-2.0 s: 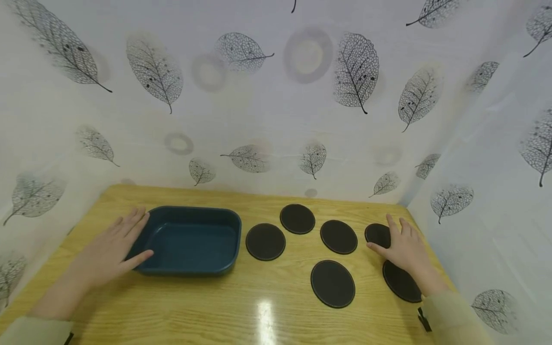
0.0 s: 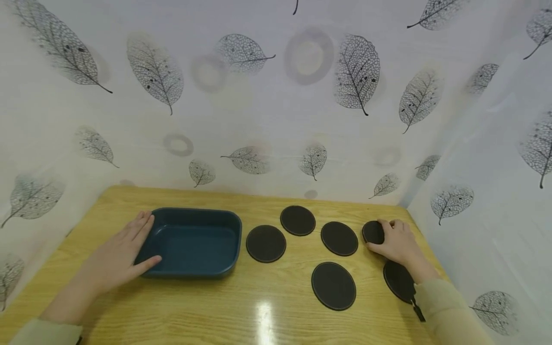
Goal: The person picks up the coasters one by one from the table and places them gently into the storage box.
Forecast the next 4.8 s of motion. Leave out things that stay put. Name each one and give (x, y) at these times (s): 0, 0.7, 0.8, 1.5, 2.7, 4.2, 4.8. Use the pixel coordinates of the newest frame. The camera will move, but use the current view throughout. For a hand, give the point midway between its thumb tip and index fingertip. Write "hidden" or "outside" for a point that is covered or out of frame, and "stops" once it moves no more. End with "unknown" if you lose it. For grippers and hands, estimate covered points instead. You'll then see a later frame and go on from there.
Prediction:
round black coaster: (378, 236) (357, 228) (352, 226) (313, 219) (235, 222) (209, 248) (212, 248)
right hand: (373, 232) (353, 224) (348, 223) (308, 217) (228, 223) (198, 247) (208, 237)

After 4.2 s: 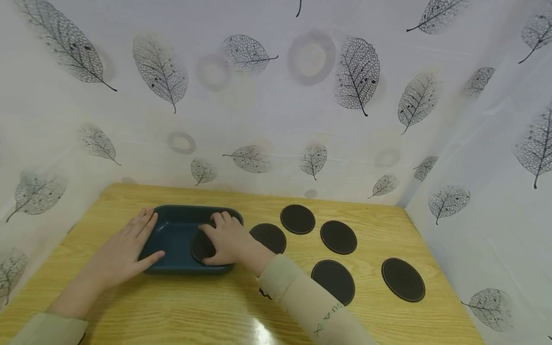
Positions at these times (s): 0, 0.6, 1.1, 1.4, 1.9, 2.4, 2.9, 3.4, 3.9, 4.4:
right hand: (200, 244) (210, 234) (246, 224) (273, 221) (310, 223) (345, 230) (370, 245) (384, 260) (391, 272) (393, 273)

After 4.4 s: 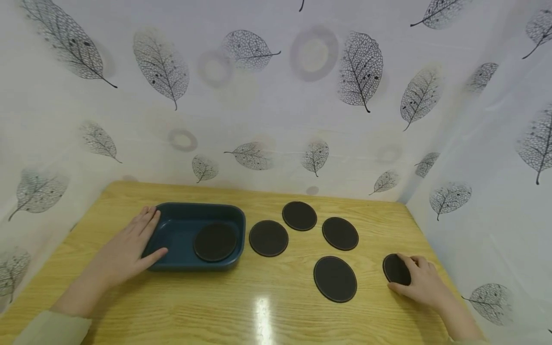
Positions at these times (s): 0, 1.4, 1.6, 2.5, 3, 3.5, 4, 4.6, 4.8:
round black coaster: (403, 274) (391, 260) (380, 254) (312, 221) (286, 209) (258, 207) (228, 216) (209, 235) (208, 239)
right hand: (394, 269) (382, 256) (372, 251) (305, 219) (280, 209) (251, 208) (221, 218) (200, 237) (199, 241)

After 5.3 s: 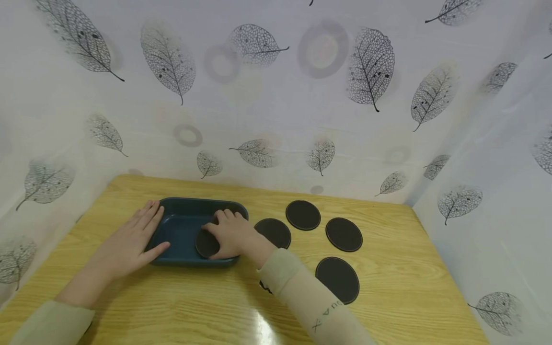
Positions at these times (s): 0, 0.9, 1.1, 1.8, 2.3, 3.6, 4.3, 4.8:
right hand: (205, 243) (213, 229) (222, 223) (276, 210) (308, 213) (337, 232) stops

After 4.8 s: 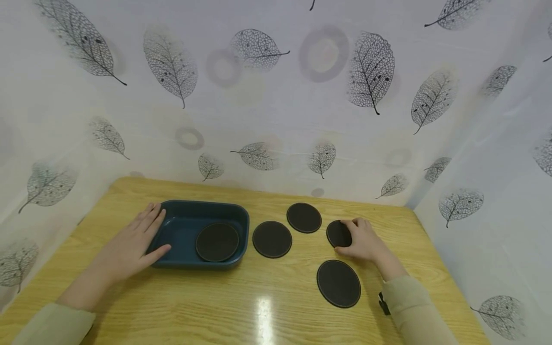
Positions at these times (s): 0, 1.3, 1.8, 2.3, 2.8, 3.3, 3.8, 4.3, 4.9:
round black coaster: (343, 236) (308, 220) (287, 213) (264, 208) (237, 213) (221, 224) (213, 238) (214, 242) (218, 241)
right hand: (338, 235) (305, 219) (282, 214) (260, 210) (233, 216) (215, 227) (209, 238) (209, 242) (225, 226)

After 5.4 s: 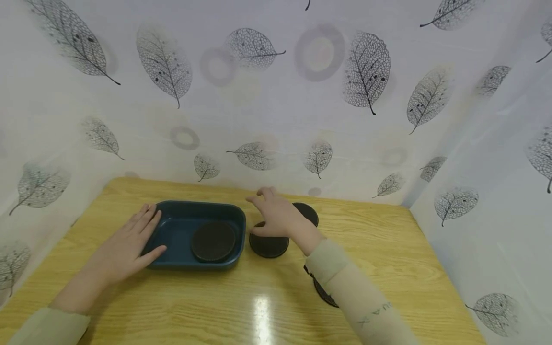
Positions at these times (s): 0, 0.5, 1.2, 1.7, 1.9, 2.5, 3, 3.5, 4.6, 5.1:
round black coaster: (301, 218) (301, 218) (301, 218) (299, 216) (299, 216) (299, 218) (295, 213) (277, 208) (225, 217) (212, 233)
right hand: (248, 214) (277, 207) (291, 210) (293, 215) (293, 215) (294, 216) (290, 213) (271, 209) (219, 219) (203, 233)

